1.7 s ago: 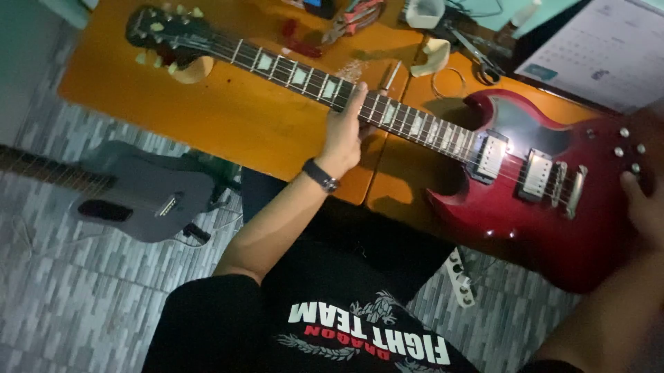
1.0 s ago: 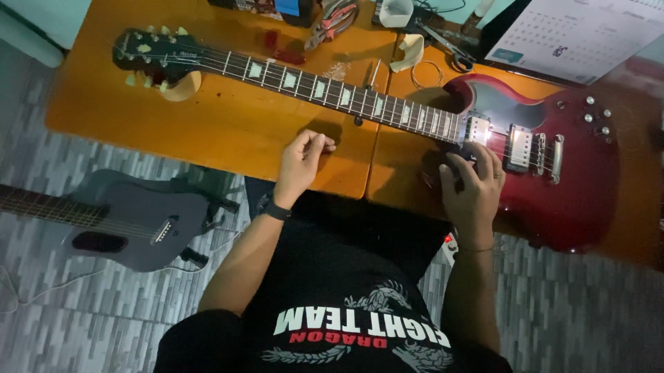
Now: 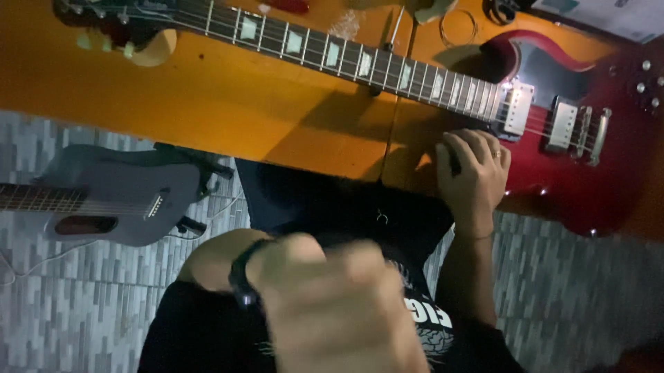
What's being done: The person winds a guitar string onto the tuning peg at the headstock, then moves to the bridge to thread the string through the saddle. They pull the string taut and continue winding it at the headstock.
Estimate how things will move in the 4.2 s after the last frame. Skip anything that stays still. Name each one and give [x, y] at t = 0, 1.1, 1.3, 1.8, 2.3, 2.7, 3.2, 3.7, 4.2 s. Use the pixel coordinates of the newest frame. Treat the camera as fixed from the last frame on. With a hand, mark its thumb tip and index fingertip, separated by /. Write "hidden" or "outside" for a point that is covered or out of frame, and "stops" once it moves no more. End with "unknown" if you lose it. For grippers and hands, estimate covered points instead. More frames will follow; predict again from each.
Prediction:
red electric guitar: [490, 102] [477, 96] [475, 96] [474, 78] [461, 77] [444, 79] [432, 98] [428, 95] [421, 96]
tan tape roll: [153, 48] [153, 48] [153, 48] [153, 48] [148, 46] [146, 47] [140, 70] [137, 76] hidden
left hand: [408, 263]/[378, 249] [244, 62]/outside [231, 47]/outside [225, 35]/outside [175, 54]/[66, 50] [169, 36]/[59, 15] [166, 65]/[47, 40] [153, 77]/[48, 51] [148, 60]/[32, 52]
right hand: [438, 142]/[445, 132] [465, 121]/[486, 73] [465, 121]/[482, 73] [464, 102]/[480, 54] [454, 112]/[471, 50] [438, 105]/[437, 49] [432, 122]/[428, 71] [432, 133]/[430, 69] [361, 97]/[339, 56]

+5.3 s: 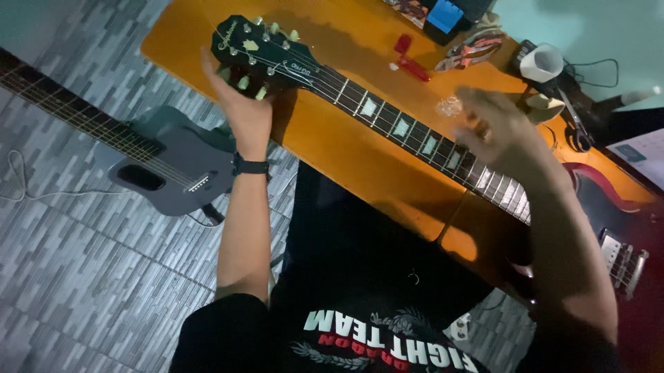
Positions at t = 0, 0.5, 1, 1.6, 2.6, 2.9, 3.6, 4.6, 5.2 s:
red electric guitar: [516, 202] [489, 185] [495, 191] [536, 216] stops
red string winder: [409, 63] [407, 61] [406, 72] [397, 137] [240, 114] [244, 111] [250, 105] [254, 113] [254, 111]
left hand: [275, 81]/[206, 49] [265, 81]/[207, 46] [287, 80]/[209, 46] [305, 154]/[300, 148] [237, 128]/[229, 112] [245, 123]/[234, 108] [246, 120]/[246, 109] [268, 130]/[263, 124] [257, 129]/[257, 123]
right hand: [458, 133]/[457, 91] [402, 73]/[408, 42] [425, 78]/[414, 66] [410, 142]/[402, 127] [296, 138]/[295, 115] [333, 114]/[340, 83] [342, 121]/[349, 84] [337, 128]/[345, 89] [340, 126]/[345, 88]

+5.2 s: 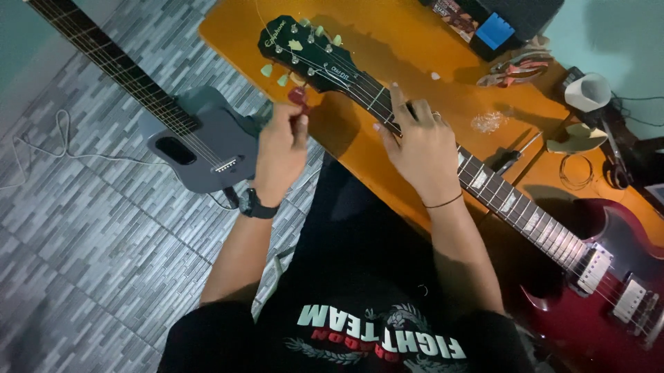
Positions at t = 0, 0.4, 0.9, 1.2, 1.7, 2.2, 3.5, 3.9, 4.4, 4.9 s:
red string winder: [299, 100] [291, 93] [289, 91] [296, 99] [295, 102] [297, 101] [290, 93] [294, 100] [298, 101] [292, 99]
left hand: [300, 117]/[300, 112] [280, 98]/[279, 92] [270, 97]/[268, 91] [299, 116]/[296, 111] [298, 115]/[297, 105] [296, 115]/[294, 108] [267, 96]/[267, 96] [285, 108]/[287, 110] [304, 121]/[304, 117] [281, 107]/[285, 110]

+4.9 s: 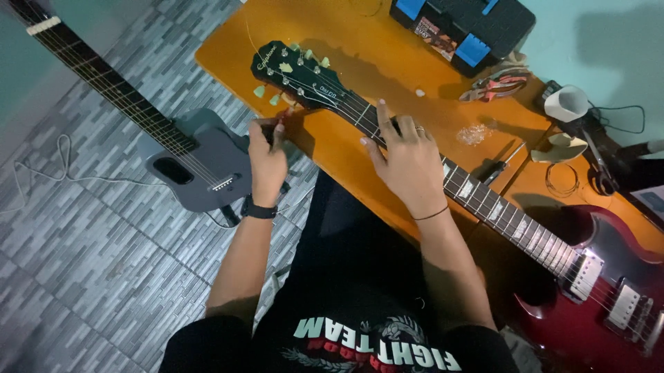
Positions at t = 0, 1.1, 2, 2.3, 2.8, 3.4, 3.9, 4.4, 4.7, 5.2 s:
red string winder: [283, 117] [274, 117] [265, 112] [270, 109] [272, 108] [267, 104] [275, 108] [267, 102] [275, 106] [272, 105]
left hand: [273, 124]/[278, 127] [274, 118]/[270, 111] [258, 122]/[255, 119] [271, 122]/[268, 110] [267, 120]/[270, 114] [253, 114]/[258, 116] [275, 123]/[276, 118] [249, 106]/[250, 105] [280, 126]/[281, 121] [264, 110]/[266, 110]

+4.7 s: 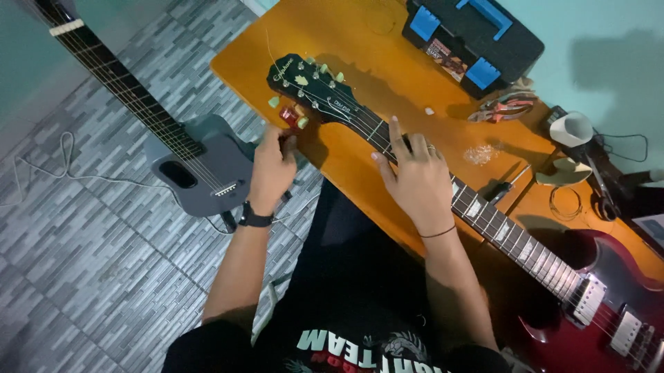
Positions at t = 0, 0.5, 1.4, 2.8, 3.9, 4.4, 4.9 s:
left hand: [291, 138]/[293, 133] [278, 121]/[280, 121] [262, 119]/[264, 120] [276, 121]/[279, 122] [257, 111]/[261, 112] [262, 115]/[266, 117] [277, 130]/[278, 128]

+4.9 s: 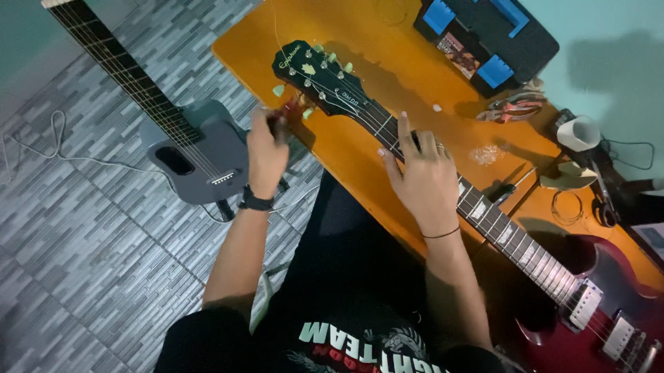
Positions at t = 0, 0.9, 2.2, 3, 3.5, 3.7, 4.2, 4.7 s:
red string winder: [290, 108] [291, 109] [289, 108] [270, 103] [273, 105] [268, 100] [268, 93] [266, 89]
left hand: [280, 120]/[281, 118] [286, 119]/[285, 118] [284, 127]/[286, 126] [274, 111]/[281, 125] [281, 117]/[275, 118] [275, 109]/[273, 116] [249, 86]/[250, 92] [248, 86]/[253, 86]

